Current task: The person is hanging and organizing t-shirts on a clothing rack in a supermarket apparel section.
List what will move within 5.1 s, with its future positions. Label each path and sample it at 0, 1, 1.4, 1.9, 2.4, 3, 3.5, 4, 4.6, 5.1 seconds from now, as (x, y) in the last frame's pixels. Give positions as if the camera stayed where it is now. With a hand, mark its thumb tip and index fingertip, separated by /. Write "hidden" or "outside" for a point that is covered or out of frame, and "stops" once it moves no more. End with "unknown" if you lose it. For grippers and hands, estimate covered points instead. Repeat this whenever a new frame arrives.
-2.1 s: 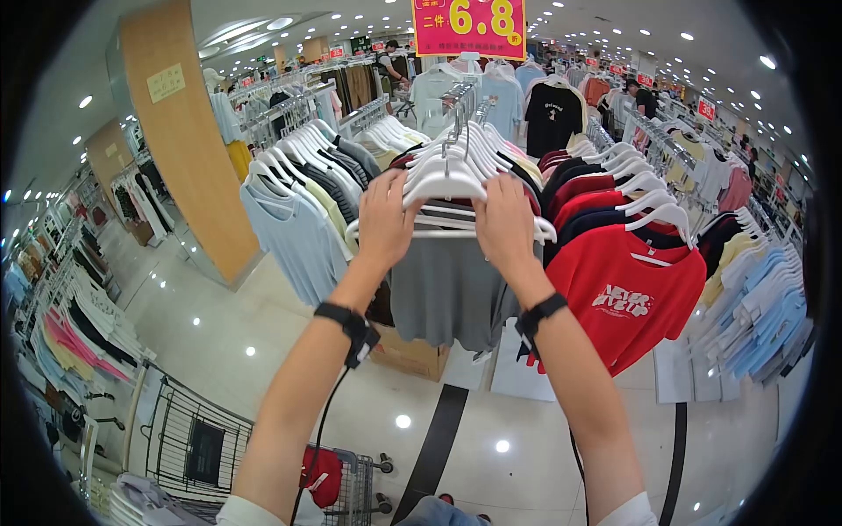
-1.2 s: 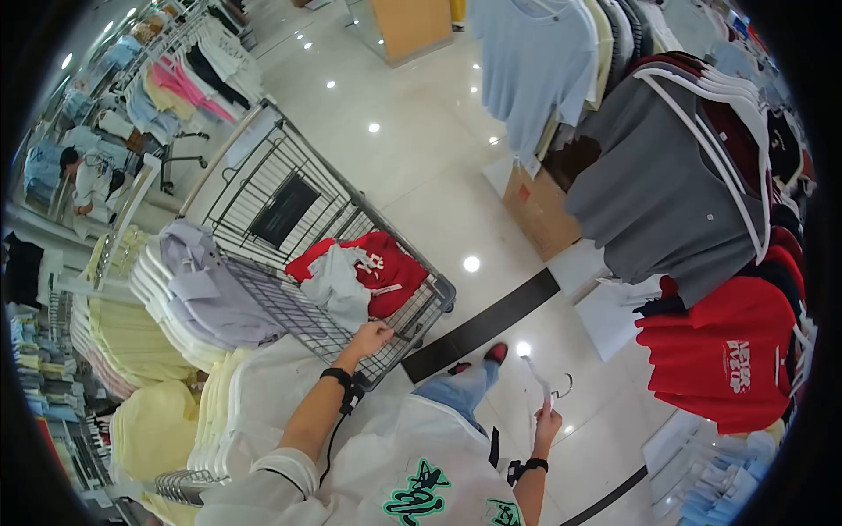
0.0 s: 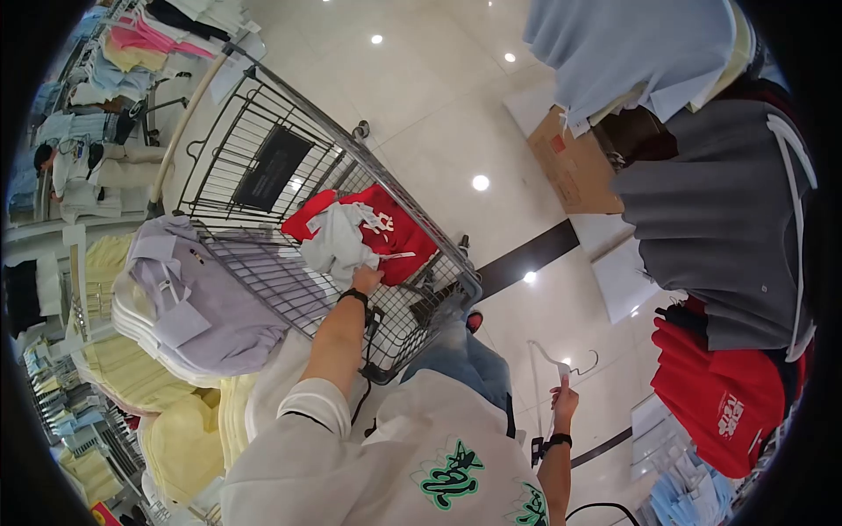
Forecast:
white plastic hanger: (556, 372) (555, 357) (565, 362) (566, 378) (547, 405) (555, 402) (576, 389) (641, 369) (683, 398) (710, 425)
light gray t-shirt with black lettering: (335, 241) (342, 272) (379, 302) (460, 371) (578, 492) (700, 430) (698, 396) (654, 426) (694, 428) (685, 430)
left hand: (386, 268)/(372, 261) (344, 259)/(357, 262) (345, 257)/(355, 239) (457, 255)/(458, 244) (653, 372)/(651, 346) (714, 346)/(707, 330) (658, 319)/(653, 308) (648, 352)/(634, 338) (708, 371)/(701, 352) (722, 363)/(716, 338)
right hand: (566, 371)/(552, 390) (569, 353)/(554, 371) (576, 359)/(557, 373) (578, 380)/(556, 388) (555, 412)/(533, 417) (568, 402)/(545, 411) (596, 393)/(578, 392) (644, 368)/(658, 344) (687, 409)/(693, 391) (699, 438)/(715, 426)

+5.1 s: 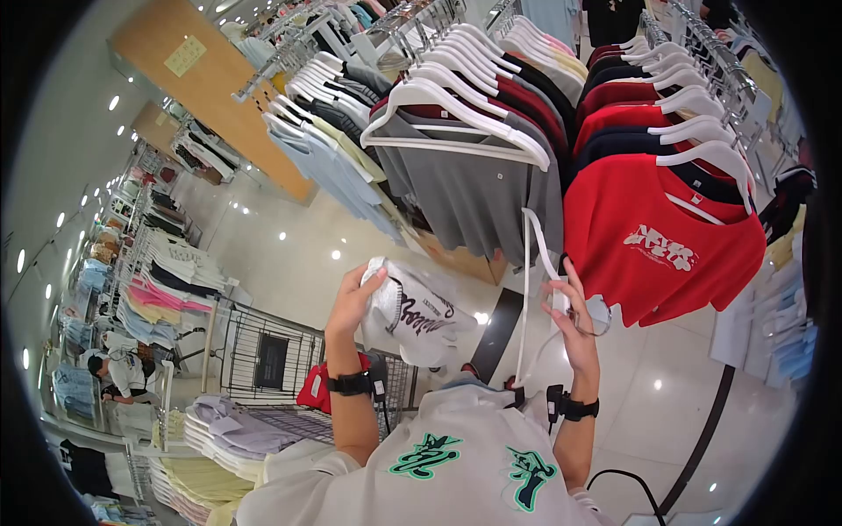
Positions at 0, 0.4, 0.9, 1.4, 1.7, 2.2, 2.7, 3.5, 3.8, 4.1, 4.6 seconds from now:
white plastic hanger: (543, 287) (547, 311) (580, 367) (553, 300) (569, 262) (509, 250) (565, 250) (588, 266) (543, 282) (505, 288) (491, 336)
light gray t-shirt with black lettering: (418, 313) (416, 297) (406, 289) (414, 271) (436, 273) (495, 301) (518, 297) (482, 332) (432, 332) (438, 339) (454, 312)
left hand: (380, 264)/(391, 260) (356, 260)/(371, 253) (348, 254)/(365, 245) (354, 246)/(374, 233) (373, 249)/(394, 238) (489, 273)/(502, 269) (505, 323)/(508, 301) (434, 299)/(433, 298) (422, 301)/(419, 298) (439, 297)/(440, 294) (399, 286)/(403, 276)
right hand: (555, 306)/(553, 280) (557, 301)/(557, 302) (608, 337)/(608, 364) (593, 303)/(575, 314) (586, 310)/(581, 302) (502, 301)/(513, 270) (538, 280)/(539, 277) (604, 311)/(579, 299) (598, 329)/(537, 314) (563, 339)/(499, 325) (513, 339)/(512, 339)

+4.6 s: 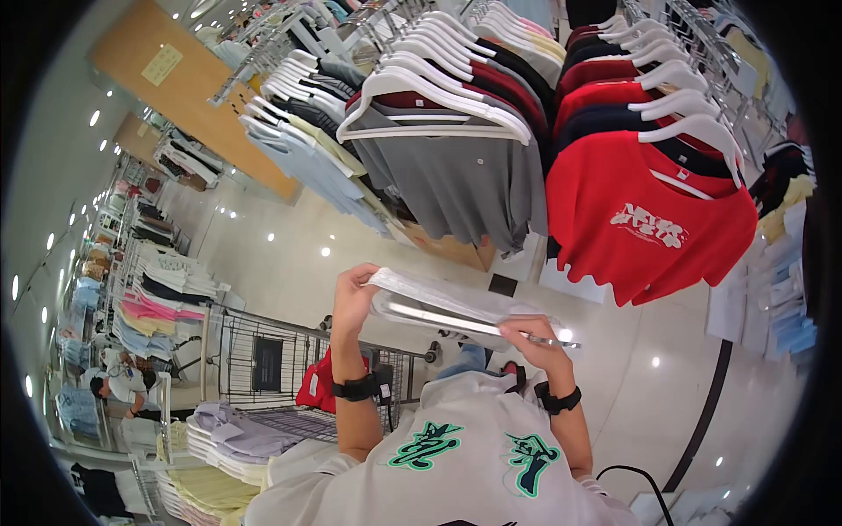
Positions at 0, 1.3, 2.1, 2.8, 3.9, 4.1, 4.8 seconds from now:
white plastic hanger: (480, 325) (469, 262) (441, 258) (471, 306) (557, 251) (540, 253) (489, 317)
light gray t-shirt with black lettering: (441, 302) (469, 319) (460, 307) (435, 328) (414, 288) (412, 303) (421, 292)
left hand: (384, 280)/(388, 270) (408, 286)/(403, 280) (376, 286)/(372, 281) (417, 298)/(418, 291) (385, 263)/(386, 263) (382, 270)/(384, 269) (385, 278)/(386, 276)
right hand: (502, 326)/(501, 327) (535, 294)/(544, 291) (540, 289)/(541, 293) (493, 293)/(487, 284) (580, 274)/(572, 274) (531, 301)/(525, 290) (499, 317)/(516, 298)

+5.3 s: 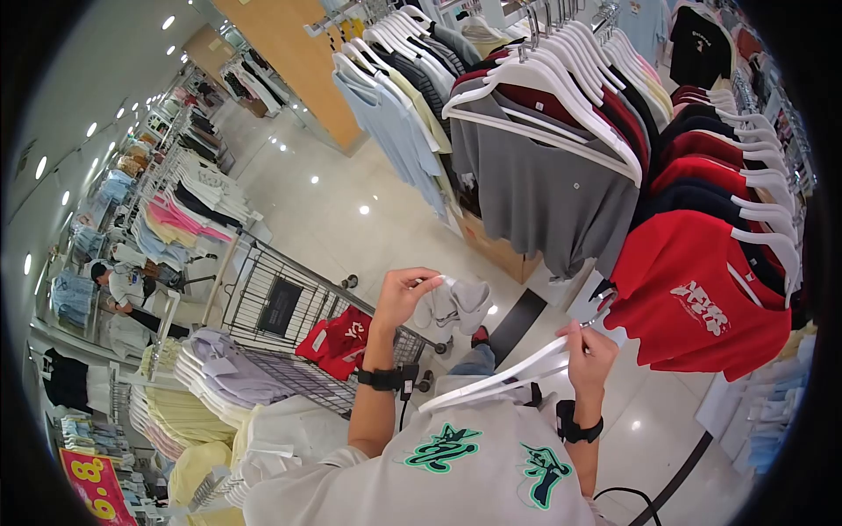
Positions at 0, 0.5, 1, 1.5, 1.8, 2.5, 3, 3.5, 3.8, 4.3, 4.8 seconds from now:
white plastic hanger: (533, 364) (570, 305) (564, 294) (548, 311) (550, 310) (540, 293) (506, 251) (504, 91) (510, 100) (518, 85) (514, 85)
light gray t-shirt with black lettering: (455, 305) (475, 320) (508, 327) (493, 332) (499, 326) (500, 307) (488, 278) (466, 184) (482, 184) (487, 154) (491, 157)
left hand: (439, 276)/(440, 275) (460, 283)/(460, 281) (473, 298)/(474, 291) (435, 258)/(434, 255) (438, 273)/(438, 270) (474, 260)/(473, 257) (454, 223)/(443, 240) (441, 80)/(438, 101) (454, 85)/(451, 99) (544, 67)/(518, 43) (534, 70)/(516, 53)
right hand: (571, 321)/(563, 330) (616, 287)/(599, 305) (611, 280)/(591, 285) (598, 311)/(591, 327) (608, 308)/(599, 323) (578, 278)/(579, 298) (530, 274)/(545, 262) (551, 135)/(565, 135) (549, 140)/(567, 144) (535, 108)/(550, 123) (533, 110)/(547, 129)

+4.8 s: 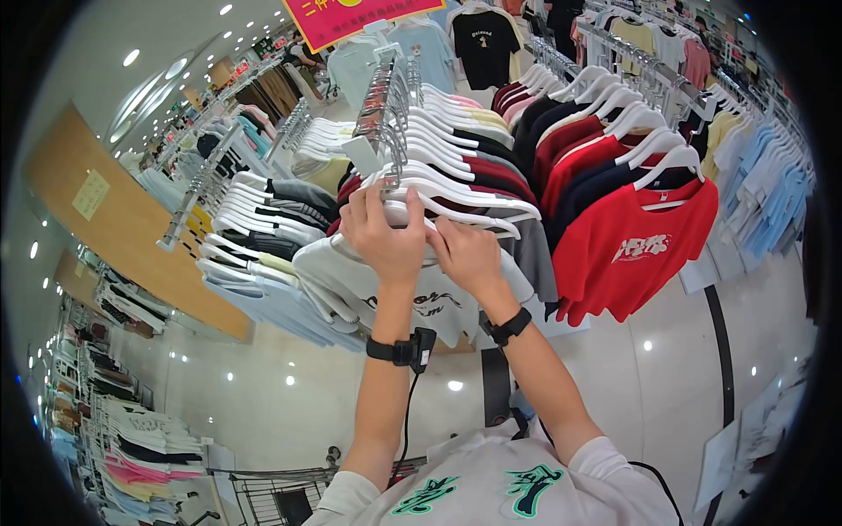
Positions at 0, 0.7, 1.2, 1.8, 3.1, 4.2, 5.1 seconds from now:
white plastic hanger: (397, 214) (404, 216) (416, 204) (414, 197) (404, 185) (416, 170) (416, 170)
white plastic hanger: (434, 193) (434, 193) (434, 193) (438, 181) (644, 279) (506, 389) (480, 413)
light gray t-shirt with black lettering: (418, 296) (408, 304) (422, 287) (425, 280) (450, 270) stops
left hand: (410, 188)/(385, 181) (409, 190)/(384, 180) (408, 193)/(382, 181) (404, 194)/(379, 177) (415, 163)/(374, 158) (436, 514)/(443, 517) (402, 475)/(394, 480)
right hand: (425, 226)/(445, 234) (427, 226)/(443, 231) (438, 256)/(453, 236) (487, 198)/(495, 187) (680, 314)/(681, 305) (530, 394)/(538, 398) (503, 416)/(510, 418)

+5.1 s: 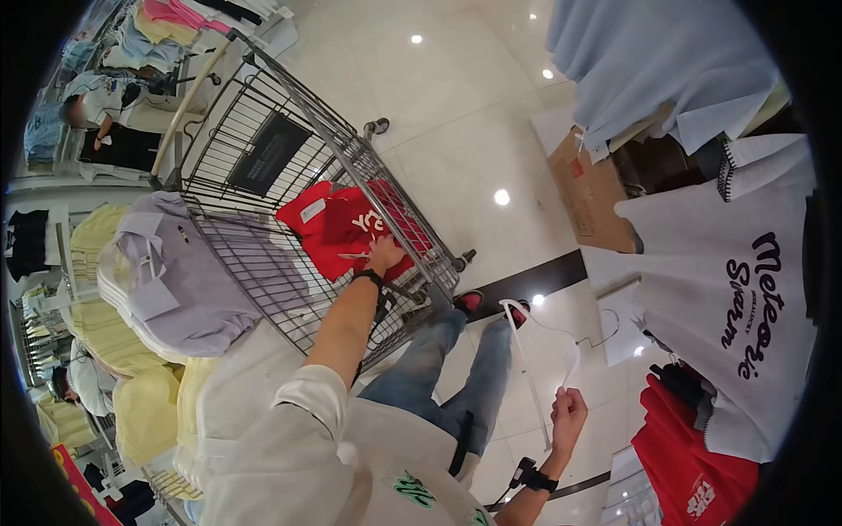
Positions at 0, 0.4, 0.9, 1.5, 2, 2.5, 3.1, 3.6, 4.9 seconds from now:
white plastic hanger: (559, 355) (576, 350) (615, 351) (669, 403) (613, 407) (552, 337) (633, 393) (689, 435) (716, 494)
red t-shirt with white print: (368, 233) (366, 238) (317, 283) (214, 336) (237, 375) (369, 511) (393, 485) outside outside
left hand: (409, 245)/(396, 233) (376, 253)/(365, 253) (299, 225)/(297, 209) (175, 272)/(139, 184) (132, 300)/(78, 277) outside (328, 281)/(304, 229) (403, 325)/(388, 284) (574, 401)/(598, 395)
right hand: (559, 386)/(557, 394) (575, 379)/(569, 389) (608, 400)/(599, 406) (628, 457)/(621, 449) (631, 444)/(649, 385) (513, 386)/(603, 348) (620, 445)/(669, 402) (660, 491)/(708, 458) (682, 525)/(711, 513)

